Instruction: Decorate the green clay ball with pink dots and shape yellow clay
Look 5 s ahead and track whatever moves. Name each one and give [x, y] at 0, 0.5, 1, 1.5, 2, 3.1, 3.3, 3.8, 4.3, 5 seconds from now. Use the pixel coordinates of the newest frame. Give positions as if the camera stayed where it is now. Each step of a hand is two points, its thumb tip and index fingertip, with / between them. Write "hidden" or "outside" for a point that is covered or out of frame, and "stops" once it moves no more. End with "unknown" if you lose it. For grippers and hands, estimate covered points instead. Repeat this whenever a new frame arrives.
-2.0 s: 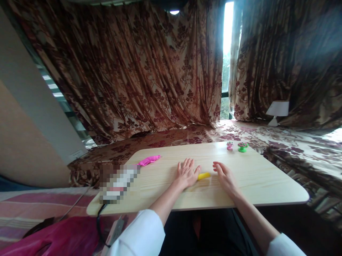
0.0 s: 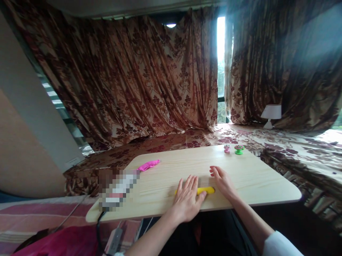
long yellow clay roll: [196, 191] [197, 183] [197, 177] [196, 191] [197, 180] [191, 184] [191, 186] [186, 187] [188, 191] [190, 191]
left hand: [204, 193]/[200, 177] [203, 178]/[198, 168] [199, 167]/[194, 162] [204, 194]/[201, 178] [201, 175]/[197, 166] [180, 188]/[184, 181] [183, 185]/[187, 184] [181, 189]/[185, 184] [179, 191]/[184, 185] [179, 193]/[183, 189]
right hand: [214, 167]/[210, 167] [214, 166]/[210, 166] [213, 166]/[210, 167] [213, 167]/[210, 167] [214, 166]/[210, 166] [204, 192]/[193, 183] [197, 179]/[192, 169] [190, 184]/[191, 174] [189, 197]/[188, 180] [202, 191]/[199, 184]

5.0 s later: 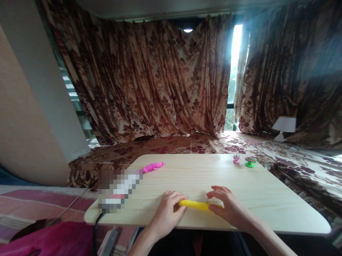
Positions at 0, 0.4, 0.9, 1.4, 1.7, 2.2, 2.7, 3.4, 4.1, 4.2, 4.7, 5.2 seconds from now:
long yellow clay roll: [197, 205] [203, 204] [200, 217] [194, 227] [184, 226] [153, 216] [165, 216] [198, 208] [202, 215] [200, 212] [216, 183] [208, 184]
left hand: [185, 206]/[190, 202] [200, 213]/[202, 198] [207, 217]/[208, 225] [201, 219]/[207, 234] [189, 214]/[193, 230] [154, 194]/[165, 198] [167, 190]/[170, 204] [204, 195]/[208, 195] [208, 196]/[209, 197] [202, 192]/[204, 196] [201, 192]/[204, 192] [202, 200]/[204, 194]
right hand: [211, 206]/[207, 197] [214, 210]/[205, 203] [209, 222]/[198, 214] [206, 222]/[203, 223] [211, 218]/[206, 217] [176, 172]/[174, 168] [190, 183]/[184, 179] [217, 181]/[209, 168] [209, 179]/[202, 167] [216, 180]/[208, 168] [210, 190]/[207, 186] [207, 190]/[209, 192]

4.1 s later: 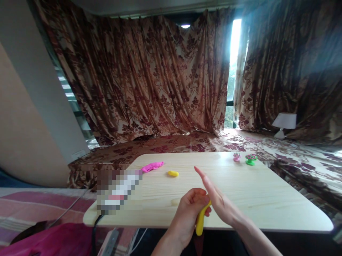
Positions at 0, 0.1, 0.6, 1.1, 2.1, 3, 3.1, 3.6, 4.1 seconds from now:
long yellow clay roll: [201, 215] [200, 212] [216, 182] [208, 183] [206, 180] [208, 179] [204, 183] [207, 184] [207, 187]
left hand: [208, 197]/[209, 197] [201, 192]/[204, 196] [201, 192]/[204, 191] [202, 200]/[204, 193] [202, 194]/[204, 185] [199, 198]/[199, 184] [200, 198]/[199, 183] [203, 198]/[198, 187] [202, 198]/[204, 188]
right hand: [209, 178]/[201, 166] [216, 180]/[208, 167] [210, 190]/[207, 185] [206, 189]/[209, 192] [205, 189]/[200, 182] [206, 187]/[207, 189] [205, 188]/[206, 190] [202, 190]/[200, 190] [206, 190]/[203, 186]

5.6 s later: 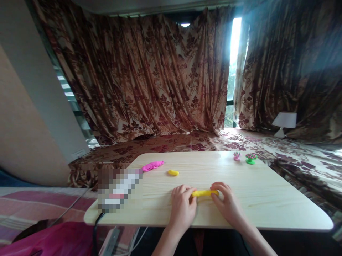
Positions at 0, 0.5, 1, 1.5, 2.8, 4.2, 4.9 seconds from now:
left hand: [193, 198]/[199, 190] [180, 199]/[182, 191] [178, 200]/[178, 193] stops
right hand: [213, 194]/[211, 191] [200, 200]/[192, 190] [194, 181]/[194, 173] [193, 180]/[196, 173] [191, 184]/[195, 175] stops

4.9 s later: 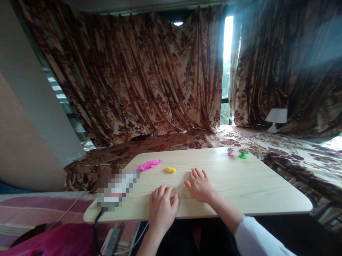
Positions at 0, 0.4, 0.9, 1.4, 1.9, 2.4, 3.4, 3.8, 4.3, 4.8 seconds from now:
long yellow clay roll: [198, 186] [201, 197] [200, 195] [199, 183] [200, 184] [199, 188] [199, 190] [197, 191] stops
left hand: [175, 195]/[176, 189] [178, 192]/[180, 186] [187, 199]/[189, 192] [197, 178]/[198, 171] [201, 183]/[204, 177] [201, 183]/[205, 183] [203, 190]/[206, 186] [201, 191]/[204, 193] [201, 193]/[206, 187] [200, 193]/[203, 196]
right hand: [186, 181]/[190, 172] [192, 213]/[188, 193] [213, 196]/[208, 191] [203, 194]/[200, 193] [204, 175]/[200, 173] [180, 166]/[180, 160] [178, 170]/[179, 164] [177, 172]/[178, 166] unknown

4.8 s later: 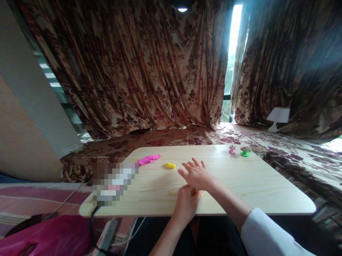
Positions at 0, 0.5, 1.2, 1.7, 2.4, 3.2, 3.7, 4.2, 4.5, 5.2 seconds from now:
long yellow clay roll: [199, 191] [200, 189] [201, 186] [201, 187] [208, 191] [202, 195] [205, 197] [204, 189] [200, 197] [195, 186]
left hand: [202, 191]/[205, 194] [204, 191]/[206, 189] [203, 190]/[206, 194] [200, 192]/[198, 184] [200, 195]/[199, 188] [196, 194]/[197, 187] [180, 184]/[183, 182] [182, 185]/[186, 180] [193, 193]/[198, 185] [193, 197]/[196, 192]
right hand: [181, 170]/[182, 165] [187, 164]/[184, 166] [196, 160]/[190, 155] [211, 192]/[204, 181] [211, 196]/[207, 184] [209, 213]/[200, 194] [202, 233]/[199, 198] [195, 207]/[198, 183] [210, 215]/[200, 195] [197, 184]/[190, 176]

